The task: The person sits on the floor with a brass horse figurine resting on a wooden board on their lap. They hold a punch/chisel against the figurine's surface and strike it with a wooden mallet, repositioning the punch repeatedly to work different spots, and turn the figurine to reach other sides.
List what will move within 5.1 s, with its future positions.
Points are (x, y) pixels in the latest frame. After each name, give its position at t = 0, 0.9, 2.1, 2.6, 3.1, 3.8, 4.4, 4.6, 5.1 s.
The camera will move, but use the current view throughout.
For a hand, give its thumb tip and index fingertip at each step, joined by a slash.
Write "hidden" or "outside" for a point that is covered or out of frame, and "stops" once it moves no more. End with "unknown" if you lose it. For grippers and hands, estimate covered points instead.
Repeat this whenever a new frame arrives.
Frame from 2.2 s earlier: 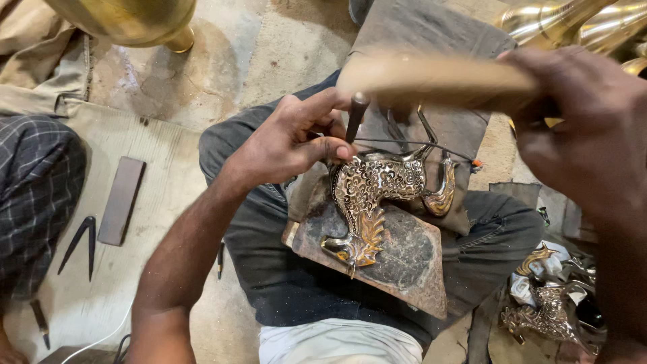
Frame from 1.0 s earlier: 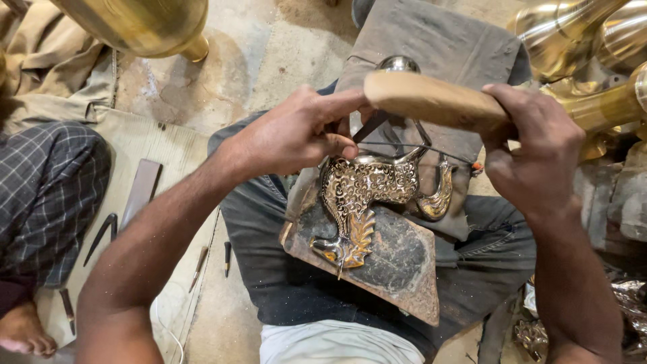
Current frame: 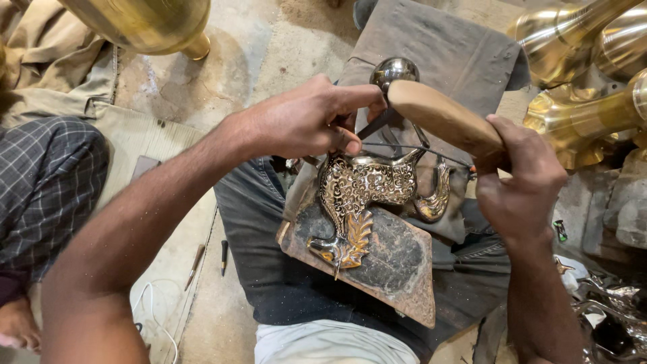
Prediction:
wooden mallet stick: (450, 123) (496, 148) (518, 162) (461, 263) (432, 253) hidden hidden hidden hidden
dark steel punch: (373, 125) (382, 120) (325, 69) (281, 123) (265, 121) (239, 117) (300, 60) (313, 61) hidden
engraved brass horse figurine: (360, 184) (360, 184) (360, 184) (360, 184) (360, 184) (357, 183) (359, 167) (367, 177) (408, 232)
black cord with orange ends: (397, 145) (397, 145) (397, 145) (397, 145) (398, 150) (377, 159) (399, 143) (403, 142) (428, 158)
left hand: (363, 149)/(375, 115) (363, 146)/(373, 119) (315, 103)/(332, 64) (284, 138)/(290, 125) (317, 125)/(314, 136) (273, 102)/(254, 100) (336, 84)/(327, 55) (341, 81)/(359, 27) (398, 104)/(409, 93)
right hand: (483, 151)/(493, 126) (467, 160)/(499, 139) (490, 201)/(513, 184) (468, 241)/(467, 242) (448, 236)/(447, 238) (351, 218)/(381, 160) (332, 192)/(355, 125) (348, 201)/(377, 149) (404, 264)/(428, 192)

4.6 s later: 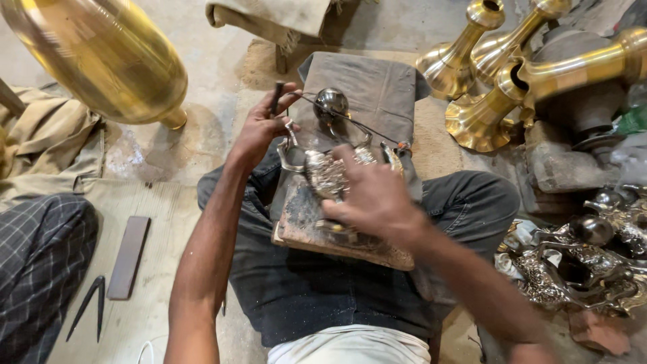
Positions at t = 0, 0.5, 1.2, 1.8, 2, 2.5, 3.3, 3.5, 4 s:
dark steel punch: (275, 103) hidden hidden (146, 144) (156, 147) (225, 132) (285, 136) (275, 140) (263, 143)
engraved brass horse figurine: (334, 170) (374, 197) (340, 148) (243, 131) (249, 134) (310, 110) (355, 128) (344, 131) (334, 139)
worn stone slab: (334, 231) (334, 231) (339, 222) (389, 105) (368, 84) (379, 88) (379, 88) (379, 88) (365, 88)
black cord with orange ends: (347, 118) (368, 133) hidden hidden hidden hidden (360, 197) (359, 197) (343, 201)
left hand: (299, 113)/(303, 74) (344, 122)/(351, 114) (291, 105)/(291, 114) (162, 142)/(173, 156) (168, 146)/(183, 157) (240, 129)/(241, 147) (304, 130)/(300, 145) (293, 133)/(289, 148) (280, 136)/(278, 151)
right hand: (326, 204)/(339, 159) (383, 238)/(385, 180) (383, 259)/(379, 197) (408, 164)/(400, 76) (381, 134)/(379, 52) (372, 164)/(373, 154) (388, 198)/(390, 194) (407, 175)/(408, 180) (371, 140)/(362, 50)

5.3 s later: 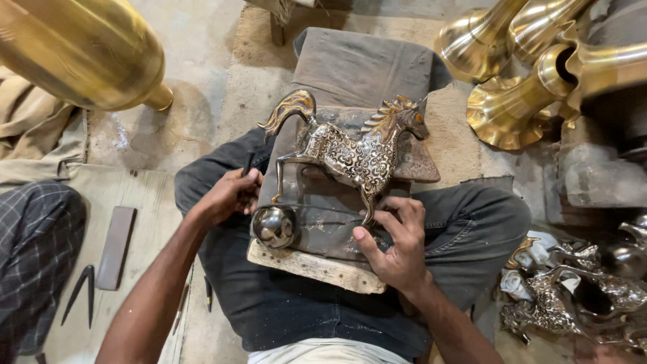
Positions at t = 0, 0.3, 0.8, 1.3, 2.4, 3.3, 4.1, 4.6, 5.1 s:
wooden mallet stick: (405, 286) (405, 286) (405, 286) (405, 286) (405, 286) (514, 91) (369, 21) (329, 44) (299, 70)
dark steel punch: (248, 169) (241, 159) (257, 183) (250, 123) (227, 123) (282, 124) (294, 127) (289, 128) (288, 140)
black cord with orange ends: (321, 208) (321, 209) (320, 211) (317, 209) (335, 209) stops
left hand: (268, 157)/(276, 176) (256, 141)/(279, 144) (279, 190)/(283, 196) (282, 103)/(274, 129) (251, 118)/(247, 123) (300, 152)/(292, 119) (296, 150)/(290, 103) (294, 155)/(278, 107) (295, 157)/(278, 121)
right hand: (356, 230)/(369, 216) (358, 231)/(367, 214) (357, 233)/(365, 215) (357, 236)/(364, 218) (427, 209)/(432, 194) (475, 161)/(493, 138) (434, 73)/(433, 33) (425, 45)/(409, 33) (409, 31)/(393, 17)

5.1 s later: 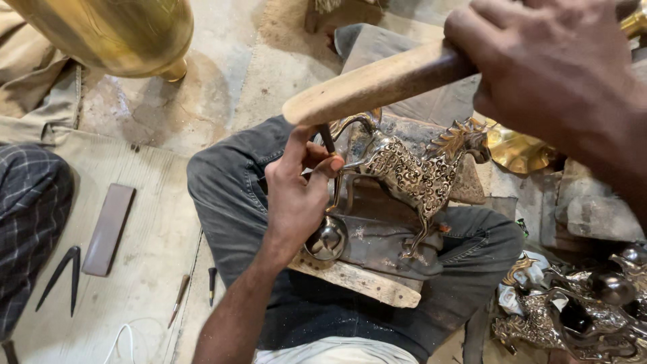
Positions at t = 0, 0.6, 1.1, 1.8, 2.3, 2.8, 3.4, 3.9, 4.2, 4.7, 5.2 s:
wooden mallet stick: (389, 79) (378, 19) (350, 19) (333, 24) (323, 25) (347, 93) (329, 72) (316, 52) (316, 43) (314, 64) (327, 77)
dark steel punch: (328, 140) (314, 140) (311, 142) (309, 150) (309, 153) (312, 158) (307, 161) (306, 163) (307, 163) (308, 166) (308, 171)
left hand: (330, 158)/(322, 118) (335, 162)/(307, 124) (335, 163)/(305, 126) (332, 170)/(305, 136) (331, 171)/(301, 136) (328, 175)/(302, 140) (329, 179)/(301, 143) (328, 182)/(299, 146) (328, 183)/(298, 144) (325, 186)/(303, 149) (325, 190)/(306, 156)
right hand: (480, 51)/(468, 33) (470, 55)/(451, 14) (457, 47)/(432, 7) (462, 42)/(445, 8) (460, 52)/(442, 24) (464, 72)/(433, 42) (451, 65)/(408, 37) (449, 65)/(423, 38) (450, 76)/(424, 42) (453, 88)/(426, 58) (466, 91)/(439, 66)

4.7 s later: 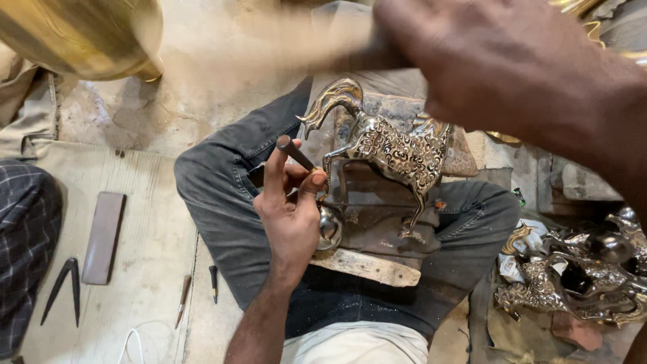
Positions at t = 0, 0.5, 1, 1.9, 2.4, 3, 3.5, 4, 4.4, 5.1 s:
wooden mallet stick: (288, 45) (303, 58) (326, 78) (507, 153) (557, 200) (550, 207) (507, 194) (505, 192) (588, 226) (584, 212)
dark steel punch: (297, 155) (297, 160) (297, 160) (413, 151) (449, 165) stops
left hand: (316, 174)/(290, 138) (317, 177)/(293, 145) (318, 177)/(291, 144) (401, 165)/(421, 133) (409, 173)/(457, 150) (416, 176)/(463, 152) (418, 177)/(462, 154) (408, 178)/(459, 156) stops
right hand: (437, 59)/(406, 30) (451, 61)/(421, 37) (452, 65)/(423, 38) (475, 213)/(507, 186) (520, 240)/(561, 231) (516, 244)/(552, 234) (505, 240)/(548, 226) (501, 237)/(540, 223) (523, 218)/(556, 203) (541, 198)/(556, 197)

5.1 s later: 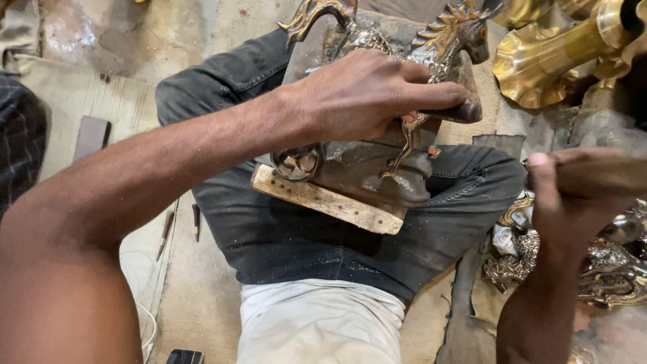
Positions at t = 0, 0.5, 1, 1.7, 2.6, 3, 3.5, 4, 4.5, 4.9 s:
wooden mallet stick: (596, 177) (597, 163) (606, 162) (611, 177) (569, 144) (626, 167) (636, 177) outside outside (610, 150)
right hand: (551, 158)/(568, 159) (541, 155)/(560, 157) (554, 151)/(563, 170) (554, 152)/(574, 156) (558, 144)/(580, 148) (556, 146)/(592, 140) (574, 151)/(596, 154) (596, 150)/(619, 155) (593, 154)/(629, 139) (584, 147)/(590, 154)

